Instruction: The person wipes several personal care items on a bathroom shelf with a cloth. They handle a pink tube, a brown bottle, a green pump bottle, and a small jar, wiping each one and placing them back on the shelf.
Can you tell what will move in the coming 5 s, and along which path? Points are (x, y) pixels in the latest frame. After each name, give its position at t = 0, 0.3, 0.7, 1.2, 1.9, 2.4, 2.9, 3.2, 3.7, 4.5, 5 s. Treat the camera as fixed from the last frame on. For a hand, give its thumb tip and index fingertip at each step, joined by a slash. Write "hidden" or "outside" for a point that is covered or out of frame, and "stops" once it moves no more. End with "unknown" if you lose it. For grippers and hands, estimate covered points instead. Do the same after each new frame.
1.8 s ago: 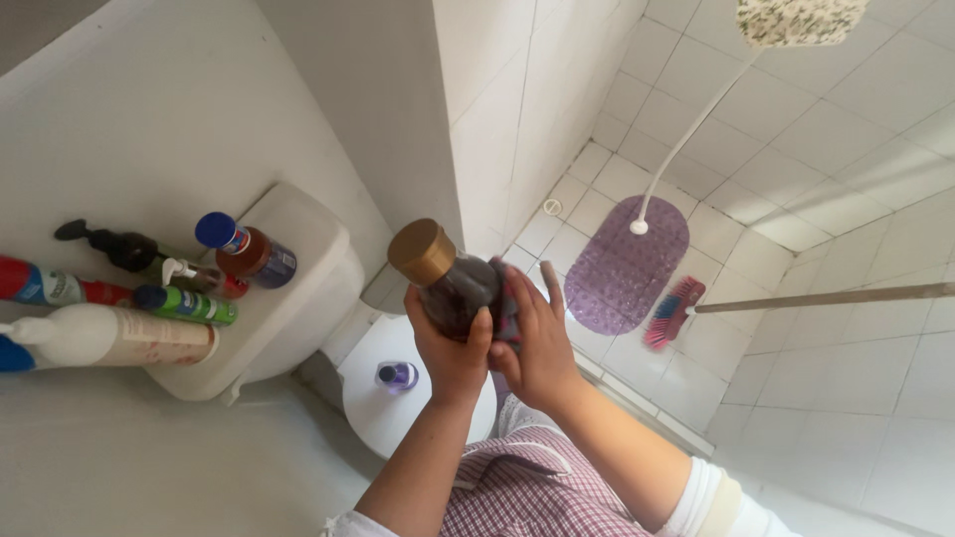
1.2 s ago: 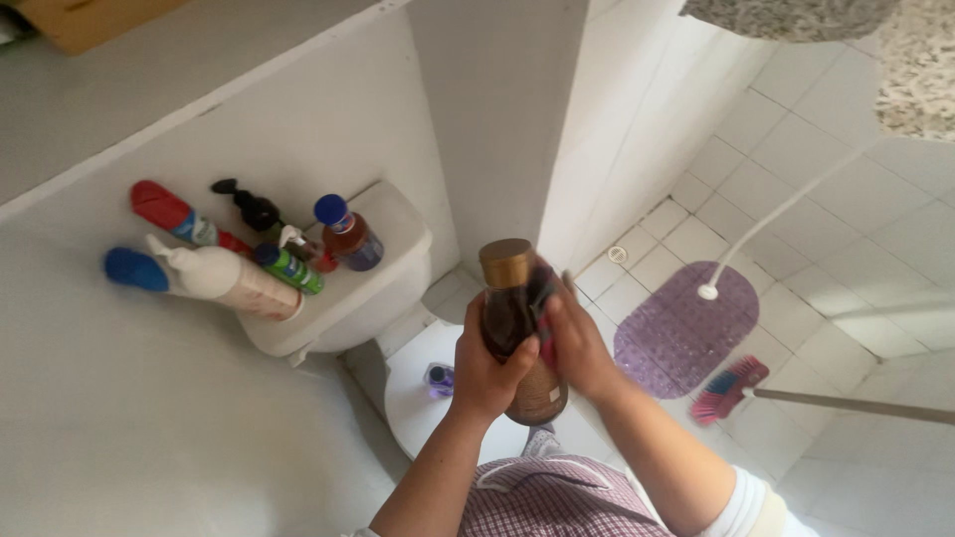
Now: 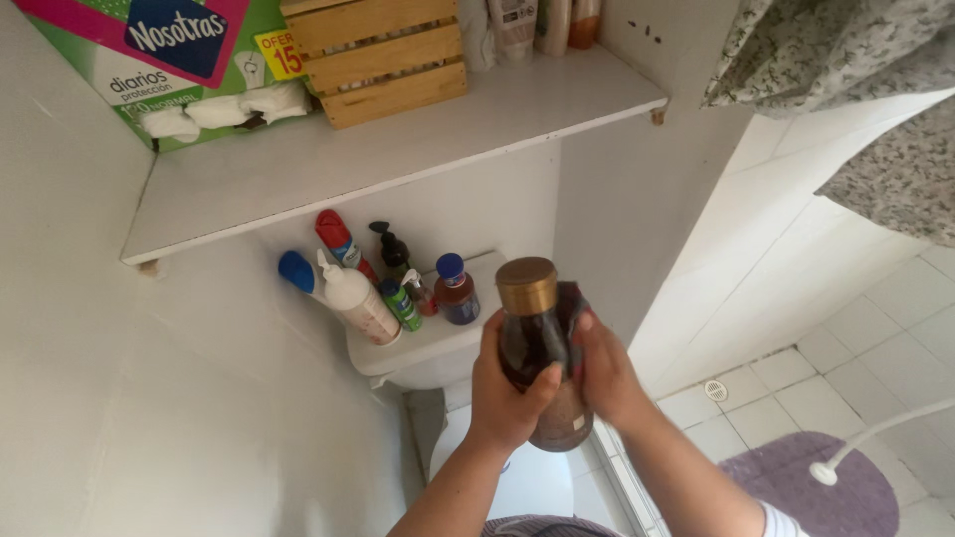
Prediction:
brown bottle with gold cap: (542, 355) (498, 296) (525, 73) outside outside (611, 33) stops
gray and pink cloth: (573, 321) (559, 366) (602, 293) (638, 206) (627, 235) (570, 272) (452, 273) (439, 263) (420, 248) (529, 321) (527, 284)
pump bottle with green label: (394, 251) (394, 251) (394, 251) (394, 251) (394, 251) (394, 251) (394, 251) (394, 251) (396, 258) (484, 346) (463, 385)
left hand: (553, 366)/(514, 306) (506, 303)/(457, 256) (549, 66)/(480, 37) (617, 6)/outside (599, 51)/(578, 24) (544, 172)/(537, 148) (429, 389)/(422, 377) (429, 430)/(424, 421) (434, 437)/(427, 428) (478, 409)/(433, 365) (420, 411)/(461, 394)
right hand: (580, 320)/(556, 294) (540, 386)/(572, 325) (622, 297)/(619, 265) (652, 210)/(647, 193) (636, 250)/(631, 215) (592, 260)/(579, 246) (435, 274)/(438, 248) (362, 223)/(363, 206) (387, 220)/(389, 209) (491, 300)/(494, 285) (515, 279)/(527, 249)

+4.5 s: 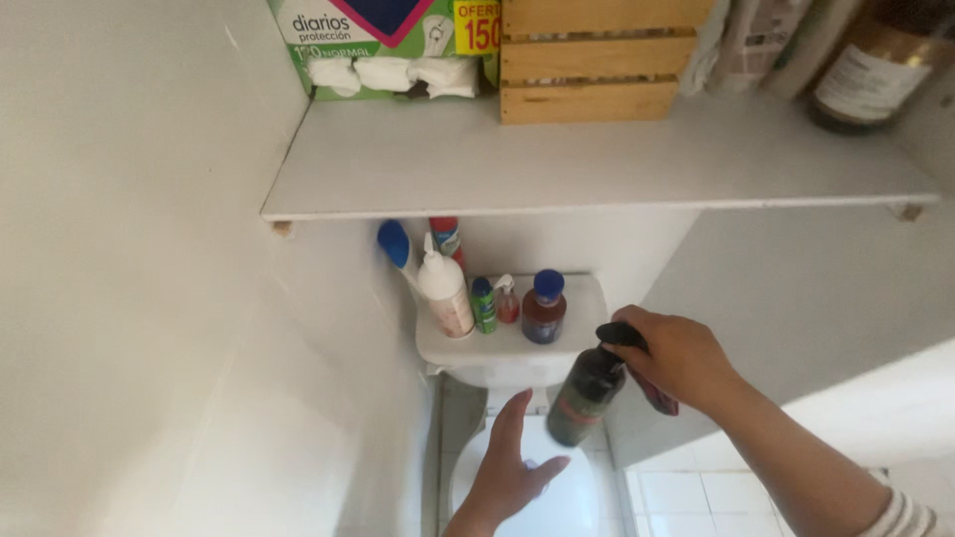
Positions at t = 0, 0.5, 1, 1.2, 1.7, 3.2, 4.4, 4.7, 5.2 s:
gray and pink cloth: (657, 388) (695, 363) (562, 451) (576, 412) (591, 414) (577, 479) (544, 518) (576, 449) (524, 443)
pump bottle with green label: (588, 391) (551, 419) (548, 398) (548, 420) (550, 408) (563, 398) (457, 443) (494, 435) (573, 478)
left hand: (564, 458)/(526, 392) (506, 444)/(549, 434) (514, 445)/(548, 425) (514, 455)/(547, 422) (508, 440)/(547, 412) (559, 496)/(524, 426) (499, 501)/(472, 417) (543, 493)/(523, 427) outside/(565, 452)
right hand: (618, 348)/(623, 330) (684, 355)/(706, 321) (545, 512)/(525, 481) (564, 459)/(569, 399) (570, 445)/(600, 372) (591, 449)/(558, 417) (573, 498)/(540, 493) (592, 489)/(583, 432) (628, 437)/(579, 385)

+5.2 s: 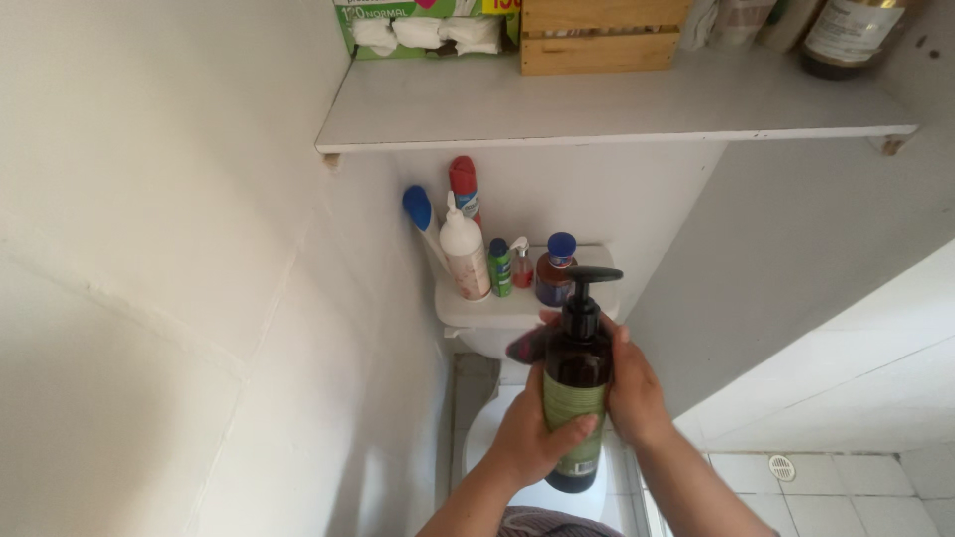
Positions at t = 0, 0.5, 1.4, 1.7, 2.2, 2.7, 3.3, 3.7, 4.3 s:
gray and pink cloth: (531, 345) (596, 364) (576, 359) (569, 388) (675, 340) (627, 340) (581, 362) (594, 327) (589, 339)
pump bottle with green label: (576, 391) (575, 379) (543, 345) (513, 358) (545, 365) (556, 375) (577, 420) (564, 373) (557, 373)
left hand: (593, 421)/(567, 359) (592, 425)/(560, 353) (545, 366)/(535, 325) (506, 385)/(506, 331) (570, 399)/(520, 342) (577, 410)/(527, 352) (591, 455)/(579, 403) (575, 406)/(533, 348) (579, 402)/(544, 366)
right hand: (620, 328)/(579, 299) (585, 375)/(614, 321) (580, 369)/(585, 312) (582, 380)/(548, 368) (707, 359)/(693, 335) (657, 297)/(621, 298) (621, 343)/(595, 351) (586, 339)/(600, 312) (588, 360)/(575, 325)

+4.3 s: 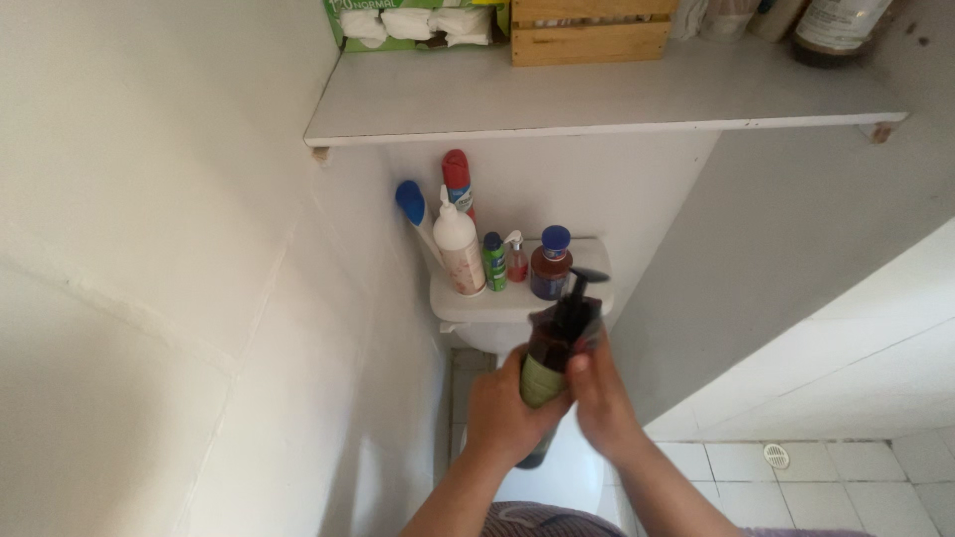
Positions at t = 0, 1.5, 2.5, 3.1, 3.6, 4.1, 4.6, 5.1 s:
gray and pink cloth: (582, 331) (574, 375) (547, 383) (550, 407) (543, 327) (573, 337) (548, 411) (577, 352)
pump bottle with green label: (551, 365) (514, 350) (509, 361) (496, 347) (568, 389) (544, 373) (497, 344) (490, 334)
left hand: (573, 393)/(538, 359) (536, 382)/(492, 327) (520, 376)/(514, 340) (523, 366)/(474, 333) (579, 387)/(568, 358) (546, 360)/(539, 332) (507, 366)/(474, 317) (497, 342)/(470, 315)
right hand: (581, 352)/(568, 317) (579, 357)/(538, 359) (551, 386)/(536, 338) (560, 385)/(559, 395) (615, 325)/(577, 309) (579, 343)/(546, 316) (562, 372)/(529, 394) (565, 414)/(580, 363)

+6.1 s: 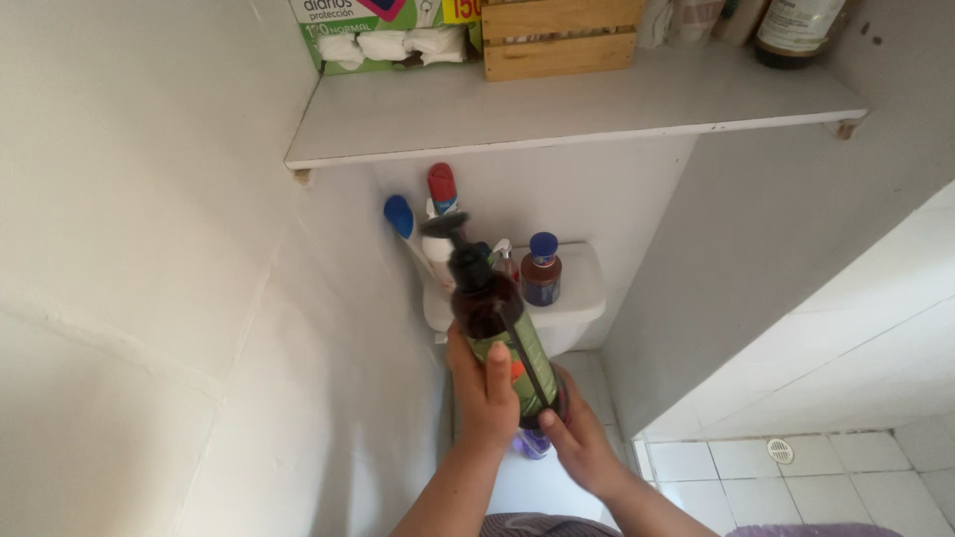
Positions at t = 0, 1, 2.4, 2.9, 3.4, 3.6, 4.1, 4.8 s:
gray and pink cloth: (558, 400) (583, 283) (591, 322) (612, 354) (752, 263) (775, 247) (750, 252) (620, 303)
pump bottle with green label: (501, 336) (530, 326) (559, 347) (589, 282) outside outside outside outside
left hand: (497, 348)/(479, 305) (523, 347)/(532, 318) (572, 368)/(544, 324) (605, 320)/(549, 255) outside outside (726, 41)/outside (606, 232)/(585, 227)
right hand: (539, 409)/(538, 363) (547, 363)/(550, 305) (599, 334)/(589, 290) (609, 369)/(617, 321) (792, 283)/(785, 246) (812, 259)/(800, 227) (783, 266)/(773, 236) (635, 281)/(619, 278)

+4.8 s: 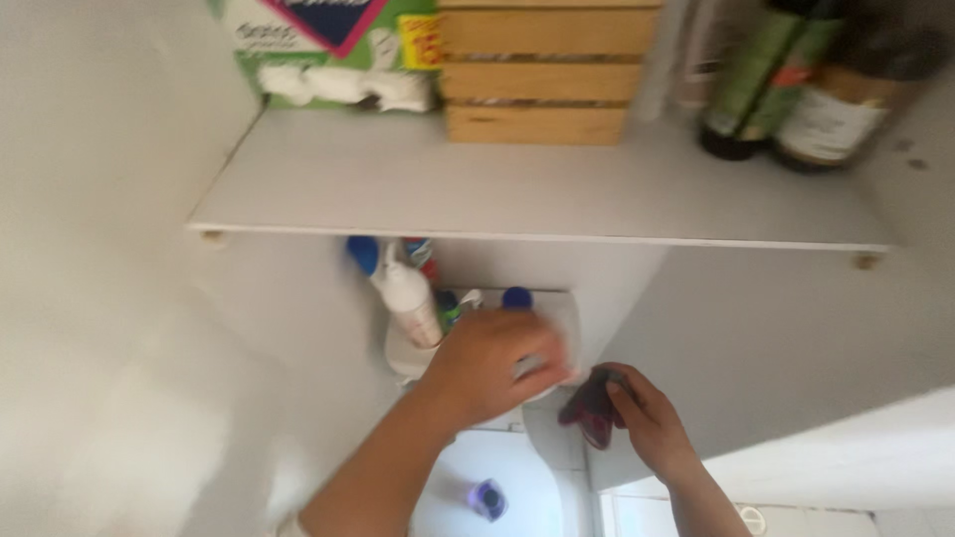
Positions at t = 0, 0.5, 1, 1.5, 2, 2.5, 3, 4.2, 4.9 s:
gray and pink cloth: (594, 406) (545, 336) (563, 338) (571, 340) (541, 357) (507, 429) (462, 470) (416, 510) (478, 509)
small blue-lidded jar: (516, 301) (516, 301) (548, 301) (550, 315) (559, 316) stops
dark jar with brown lid: (520, 328) (520, 328) (520, 328) (520, 328) (515, 329) (450, 436) (426, 481) (449, 503) (458, 536)
left hand: (570, 374)/(547, 360) (441, 487)/(430, 474) (496, 435)/(487, 426) (497, 461)/(490, 454) (490, 484)/(484, 469) (397, 459)/(415, 406) (363, 472)/(399, 423) (395, 493)/(416, 437) (371, 506)/(428, 451)
right hand: (614, 384)/(597, 373) (523, 332)/(546, 302) (534, 312)/(551, 287) (545, 313)/(557, 286) (503, 346)/(520, 293) (481, 462)/(481, 377) (455, 535)/(440, 485) outside/(403, 519) (486, 524)/(443, 465)

